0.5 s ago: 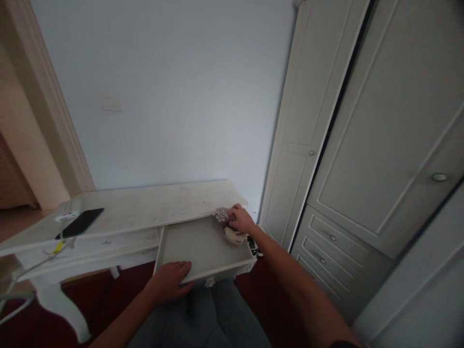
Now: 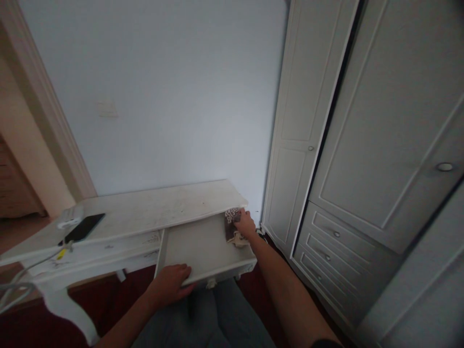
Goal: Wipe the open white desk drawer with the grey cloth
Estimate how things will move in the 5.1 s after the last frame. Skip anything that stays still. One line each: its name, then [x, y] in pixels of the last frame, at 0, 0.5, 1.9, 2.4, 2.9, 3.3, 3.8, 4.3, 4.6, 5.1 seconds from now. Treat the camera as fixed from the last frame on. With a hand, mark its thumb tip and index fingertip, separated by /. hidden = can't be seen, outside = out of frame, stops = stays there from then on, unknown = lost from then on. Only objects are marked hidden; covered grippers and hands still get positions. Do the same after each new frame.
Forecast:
grey patterned cloth: [235, 227] [246, 244] [244, 239] [237, 245] [228, 254] [218, 263] [225, 265] [202, 270] [235, 260] [198, 288]
left hand: [194, 285]/[188, 281] [193, 286]/[185, 282] [195, 285]/[186, 281] [195, 284]/[186, 280] [196, 284]/[188, 282] [195, 280]/[189, 279] [197, 273]/[189, 274] [196, 274]/[191, 269] [200, 271]/[193, 263] [187, 249]/[192, 242]
right hand: [235, 226]/[236, 215] [248, 241]/[244, 230] [237, 228]/[239, 225] unknown

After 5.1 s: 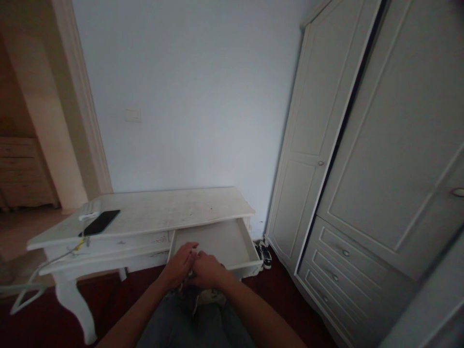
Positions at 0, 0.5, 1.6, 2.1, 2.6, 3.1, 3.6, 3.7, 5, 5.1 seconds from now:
grey patterned cloth: [203, 293] [231, 275] [201, 283] [238, 268] [204, 275] [243, 269] [243, 266] [244, 263] [236, 271] [246, 269]
left hand: [195, 252]/[199, 246] [199, 254]/[201, 250] [199, 256]/[201, 258] [199, 255]/[199, 262] [199, 256]/[198, 264] [200, 257]/[197, 265] [202, 282]/[198, 280] [203, 282]/[199, 281] [205, 263]/[200, 269] [204, 263]/[199, 270]
right hand: [183, 287]/[187, 268] [224, 273]/[228, 264] [194, 286]/[194, 265] [241, 272]/[238, 263] [209, 281]/[204, 270] [249, 269]/[246, 263] [249, 267]/[244, 259] [251, 266]/[245, 259] [238, 273]/[238, 264] [246, 270]/[246, 263]

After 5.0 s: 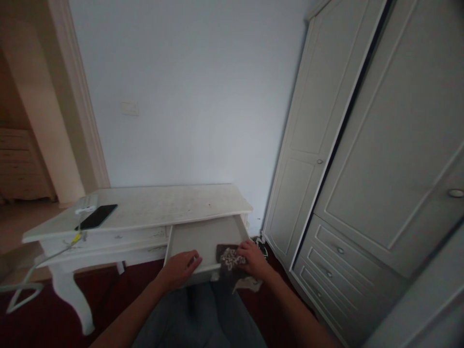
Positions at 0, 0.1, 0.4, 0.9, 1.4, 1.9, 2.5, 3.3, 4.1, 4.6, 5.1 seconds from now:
grey patterned cloth: [233, 266] [242, 264] [210, 269] [222, 267] [206, 270] [231, 265] [195, 280] [196, 279] [210, 270] [201, 270] [215, 270]
left hand: [201, 258]/[197, 264] [201, 257]/[196, 264] [196, 249]/[199, 252] [193, 246]/[197, 252] [193, 246]/[197, 253] [194, 247]/[196, 257] stops
right hand: [234, 268]/[234, 259] [242, 265]/[243, 258] [206, 274]/[209, 264] [223, 271]/[225, 261] [202, 276]/[206, 263] [232, 268]/[232, 258] [189, 280]/[189, 262] [189, 279]/[190, 263] [206, 275]/[209, 262] [201, 276]/[205, 265] [210, 273]/[216, 262]

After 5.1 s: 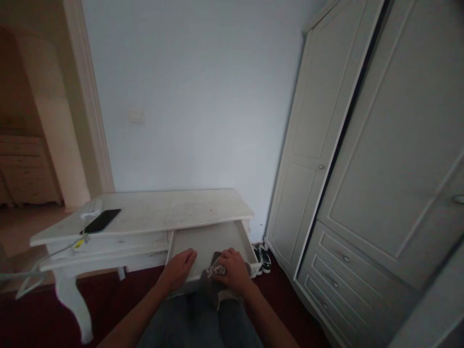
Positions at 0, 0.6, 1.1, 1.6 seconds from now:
right hand: [211, 279]/[217, 268] [219, 280]/[223, 269] [207, 282]/[209, 268] [225, 278]/[224, 264]

